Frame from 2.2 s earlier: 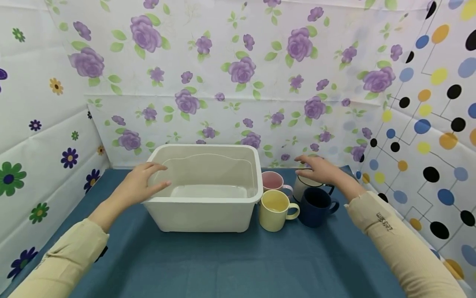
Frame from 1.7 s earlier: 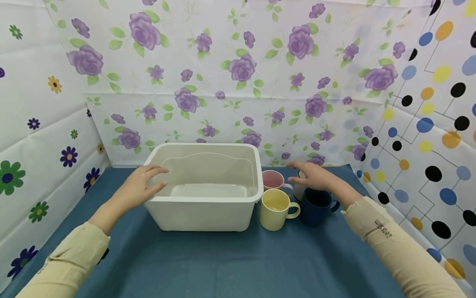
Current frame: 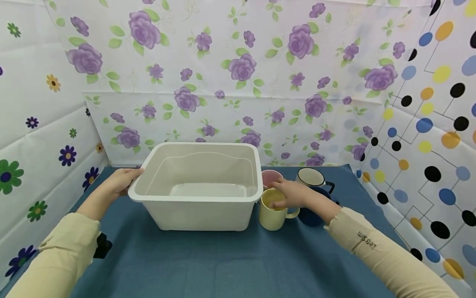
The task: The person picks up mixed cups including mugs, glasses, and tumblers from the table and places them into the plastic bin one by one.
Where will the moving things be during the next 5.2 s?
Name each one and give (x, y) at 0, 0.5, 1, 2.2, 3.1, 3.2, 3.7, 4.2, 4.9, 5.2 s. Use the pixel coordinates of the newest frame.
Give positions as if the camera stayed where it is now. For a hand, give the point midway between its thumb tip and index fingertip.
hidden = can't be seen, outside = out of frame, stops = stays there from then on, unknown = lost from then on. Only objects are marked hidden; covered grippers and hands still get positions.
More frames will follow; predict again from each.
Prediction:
yellow mug: (273, 209) (273, 209) (273, 209) (273, 210) (275, 214) (276, 214) (283, 210) (286, 195) (286, 175) (284, 166)
right hand: (264, 195) (263, 199) (262, 200) (262, 199) (262, 200) (263, 201) (269, 197) (271, 183) (272, 163) (269, 154)

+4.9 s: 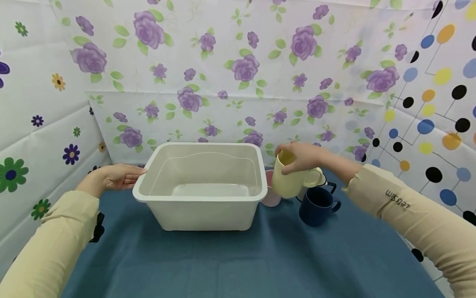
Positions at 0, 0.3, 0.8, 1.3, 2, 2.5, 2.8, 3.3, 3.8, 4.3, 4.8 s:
yellow mug: (289, 175) (287, 165) (272, 157) (253, 160) (232, 165) (218, 170) (212, 171) (202, 170) (198, 173) (191, 181) (189, 180)
right hand: (275, 163) (273, 154) (254, 147) (236, 151) (215, 155) (203, 162) (196, 163) (188, 163) (184, 166) (178, 175) (177, 175)

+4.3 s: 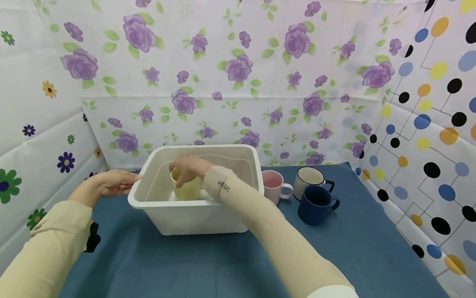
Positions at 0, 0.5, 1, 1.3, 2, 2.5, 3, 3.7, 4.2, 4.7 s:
right hand: (174, 179) (172, 179) (172, 183) (172, 184) (176, 183) (174, 182) (179, 181) (197, 170) (207, 167) (218, 166)

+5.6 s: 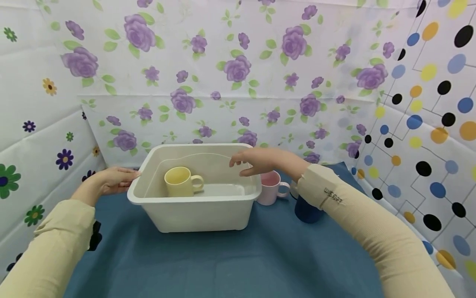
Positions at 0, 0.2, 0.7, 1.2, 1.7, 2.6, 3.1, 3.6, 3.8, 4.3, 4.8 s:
right hand: (232, 172) (239, 174) (253, 178) (270, 184) (292, 196) (303, 193) stops

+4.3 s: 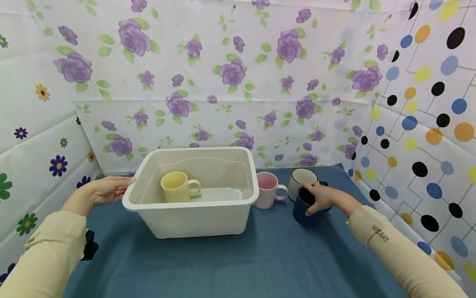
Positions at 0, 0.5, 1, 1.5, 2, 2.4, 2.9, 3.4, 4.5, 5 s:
dark blue mug: (309, 206) (309, 211) (308, 204) (302, 190) (295, 184) (286, 175) (268, 169) (250, 167) (204, 173) (187, 181)
right hand: (297, 197) (297, 196) (291, 191) (288, 182) (281, 176) (271, 168) (254, 160) (235, 162) (189, 166) (172, 175)

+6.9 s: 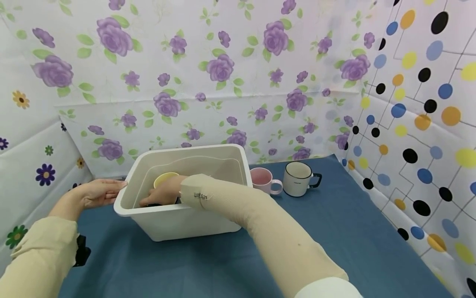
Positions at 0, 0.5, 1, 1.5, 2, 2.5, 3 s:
right hand: (147, 209) (148, 207) (160, 211) (156, 210) (156, 208) (155, 210) (161, 205)

